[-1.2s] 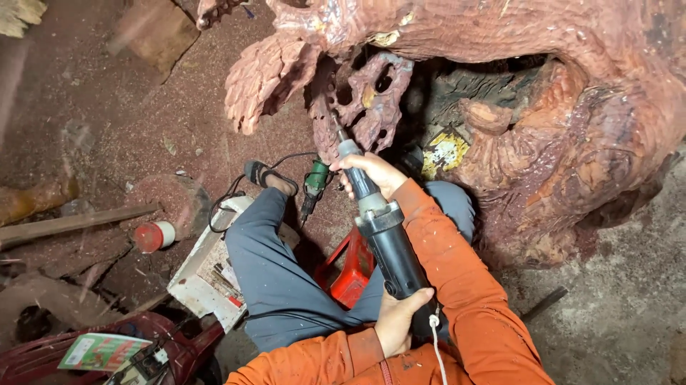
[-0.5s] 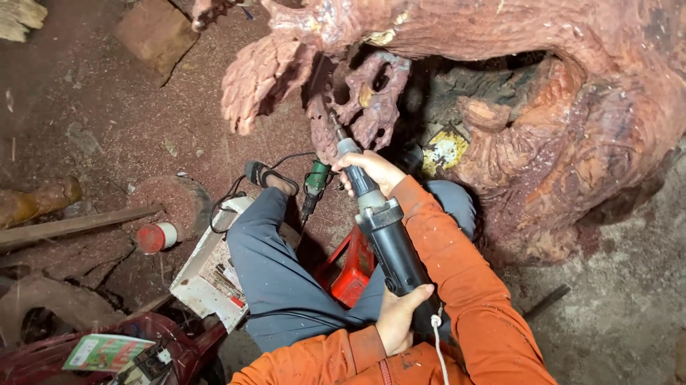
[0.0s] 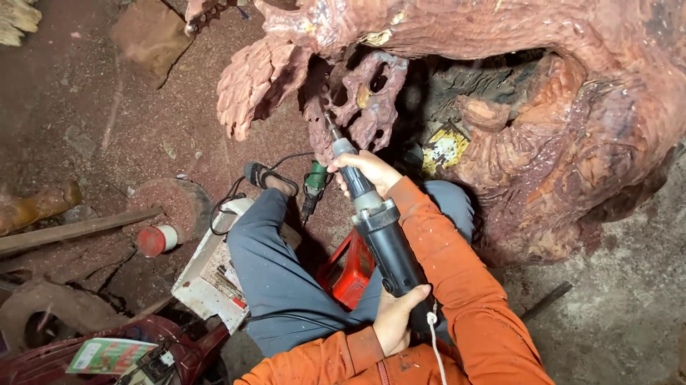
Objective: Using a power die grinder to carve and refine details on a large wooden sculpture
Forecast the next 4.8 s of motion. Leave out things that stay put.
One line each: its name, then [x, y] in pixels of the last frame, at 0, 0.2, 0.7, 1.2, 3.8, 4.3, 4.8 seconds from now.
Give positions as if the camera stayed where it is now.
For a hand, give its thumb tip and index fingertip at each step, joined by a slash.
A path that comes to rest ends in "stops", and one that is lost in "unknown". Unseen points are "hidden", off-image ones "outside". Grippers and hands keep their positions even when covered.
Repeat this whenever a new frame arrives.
black and grey die grinder: [379, 227] [373, 232] [288, 234] [281, 222] [292, 177] [302, 184] [305, 192]
left hand: [428, 287]/[411, 278] [418, 293]/[402, 279] [290, 314]/[259, 271] [281, 311]/[248, 263] unknown
right hand: [333, 164]/[329, 171] [328, 171]/[320, 170] [305, 146]/[300, 151] [299, 132]/[293, 141] [307, 95]/[298, 103] [307, 103]/[304, 112] [302, 109]/[301, 117]

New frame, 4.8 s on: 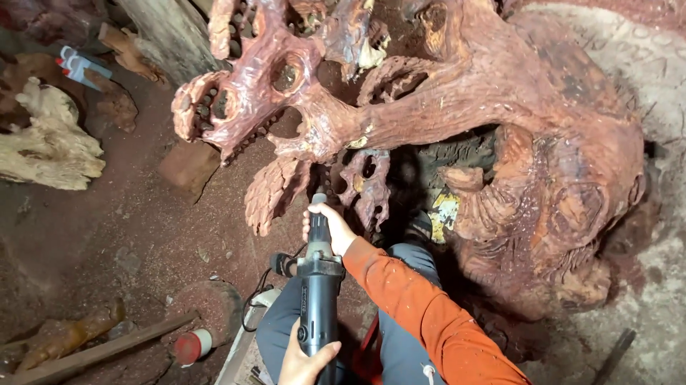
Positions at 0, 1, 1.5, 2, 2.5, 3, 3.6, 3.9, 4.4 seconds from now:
black and grey die grinder: [319, 278] [305, 259] [304, 254] [308, 261] [306, 263] [310, 256] stops
left hand: [336, 344]/[308, 317] [306, 319]/[296, 295] [305, 314]/[293, 289] [312, 323]/[301, 300] [308, 328]/[293, 302] [314, 316]/[301, 294] [313, 319]/[301, 300] [309, 309]/[297, 300] [314, 311]/[302, 297]
right hand: [308, 208]/[308, 215] [311, 193]/[309, 205] [311, 190]/[307, 203] [310, 194]/[308, 206] [310, 195]/[307, 206] [311, 190]/[308, 203] [315, 191]/[313, 201] stops

